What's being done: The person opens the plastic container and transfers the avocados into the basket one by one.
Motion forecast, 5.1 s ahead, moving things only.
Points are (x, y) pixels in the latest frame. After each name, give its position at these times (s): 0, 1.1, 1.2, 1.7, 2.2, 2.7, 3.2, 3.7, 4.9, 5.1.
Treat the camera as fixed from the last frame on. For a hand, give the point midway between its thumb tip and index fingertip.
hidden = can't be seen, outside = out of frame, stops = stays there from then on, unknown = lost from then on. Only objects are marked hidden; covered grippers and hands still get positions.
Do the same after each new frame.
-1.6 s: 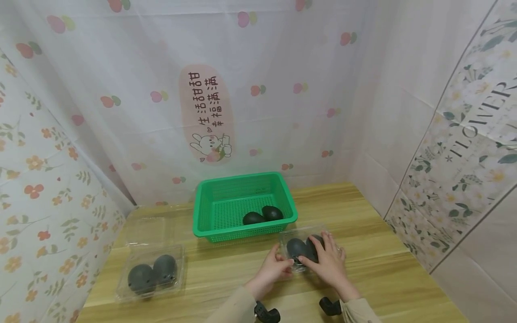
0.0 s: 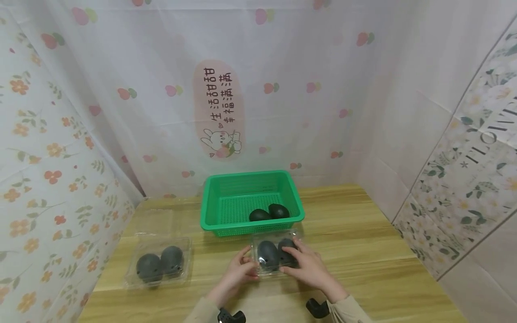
clear plastic clamshell container: (278, 254) (259, 257) stops
dark green avocado: (268, 255) (249, 259) stops
dark green avocado: (287, 252) (268, 260) (268, 260) (274, 254) stops
left hand: (256, 257) (237, 262) stops
right hand: (284, 259) (268, 266) (268, 265) (244, 266) (246, 270) (247, 266) (247, 267) (247, 266) stops

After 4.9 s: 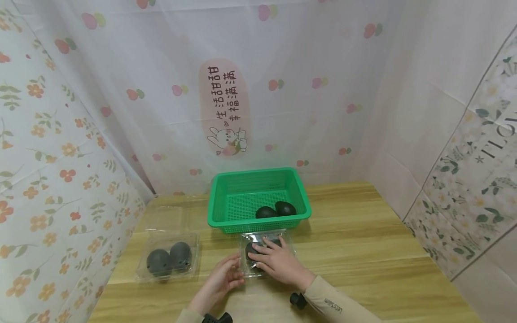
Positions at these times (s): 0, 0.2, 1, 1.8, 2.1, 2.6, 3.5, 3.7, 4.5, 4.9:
clear plastic clamshell container: (266, 254) (266, 254) (266, 255) (266, 255) (266, 256) (266, 258) (265, 258) (264, 259) (266, 262) (267, 264)
dark green avocado: (254, 254) (254, 254) (254, 254) (254, 254) (254, 254) (254, 254) (254, 262) stops
dark green avocado: (275, 246) (275, 246) (275, 246) (275, 246) (275, 246) (275, 246) (275, 265) (276, 266) (272, 276) (268, 281)

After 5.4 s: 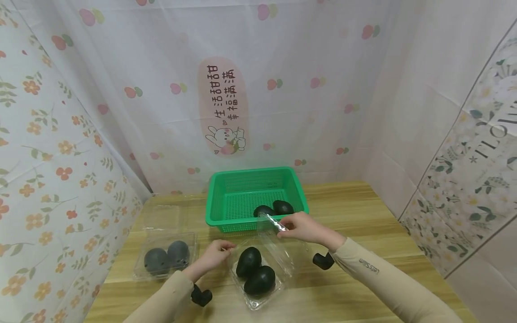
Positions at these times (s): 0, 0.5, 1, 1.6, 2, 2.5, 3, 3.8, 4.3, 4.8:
dark green avocado: (249, 262) (246, 259) (245, 257) (245, 254) (245, 252) stops
dark green avocado: (260, 282) (253, 281) (249, 280) (247, 277) (247, 274) stops
left hand: (235, 251) (234, 246) (236, 241) (237, 237) (237, 235) (237, 233) (230, 236) (230, 252) stops
right hand: (283, 237) (289, 238) (300, 245) (308, 253) stops

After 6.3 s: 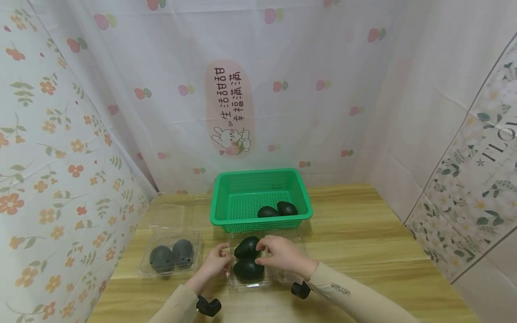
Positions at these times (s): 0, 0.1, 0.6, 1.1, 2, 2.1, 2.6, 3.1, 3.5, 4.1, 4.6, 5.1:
dark green avocado: (249, 269) (249, 269) (249, 269) (248, 268) (247, 268) (247, 268) (248, 269) (247, 269) (247, 267) (248, 263) (249, 261) (250, 259)
right hand: (260, 258) (255, 261) (247, 270) (248, 269) (247, 271) (247, 270) (246, 272) (246, 272) (245, 270) (248, 266) (250, 263) (250, 262)

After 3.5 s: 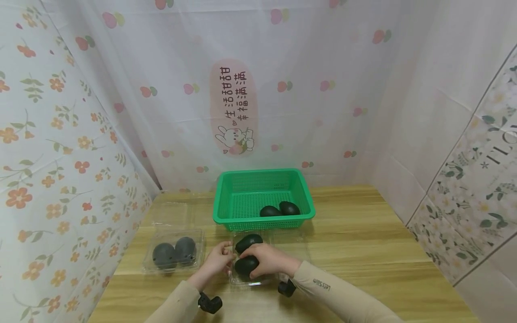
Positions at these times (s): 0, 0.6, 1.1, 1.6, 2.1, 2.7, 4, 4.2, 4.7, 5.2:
dark green avocado: (250, 266) (251, 262) (252, 260) (253, 257) (255, 250) (259, 238) (255, 214) (254, 211) (252, 205) (253, 203)
right hand: (248, 269) (250, 264) (252, 262) (253, 260) (255, 253) (259, 239) (254, 215) (252, 212) (251, 205) (252, 203)

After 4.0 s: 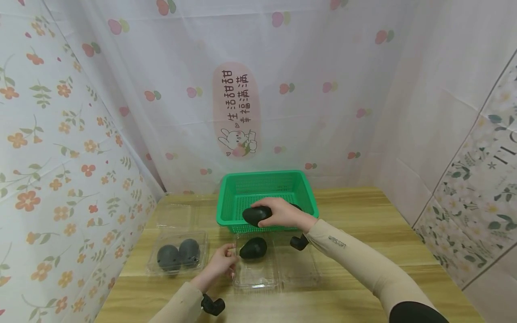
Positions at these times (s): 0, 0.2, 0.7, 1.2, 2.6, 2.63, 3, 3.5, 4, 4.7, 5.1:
dark green avocado: (258, 215) (256, 213) (255, 207) (256, 205) (255, 209) (255, 209) (254, 210) (255, 212) stops
right hand: (256, 217) (255, 214) (254, 207) (254, 204) (254, 209) (254, 209) (254, 210) (254, 212) (256, 213) (257, 215) (259, 216)

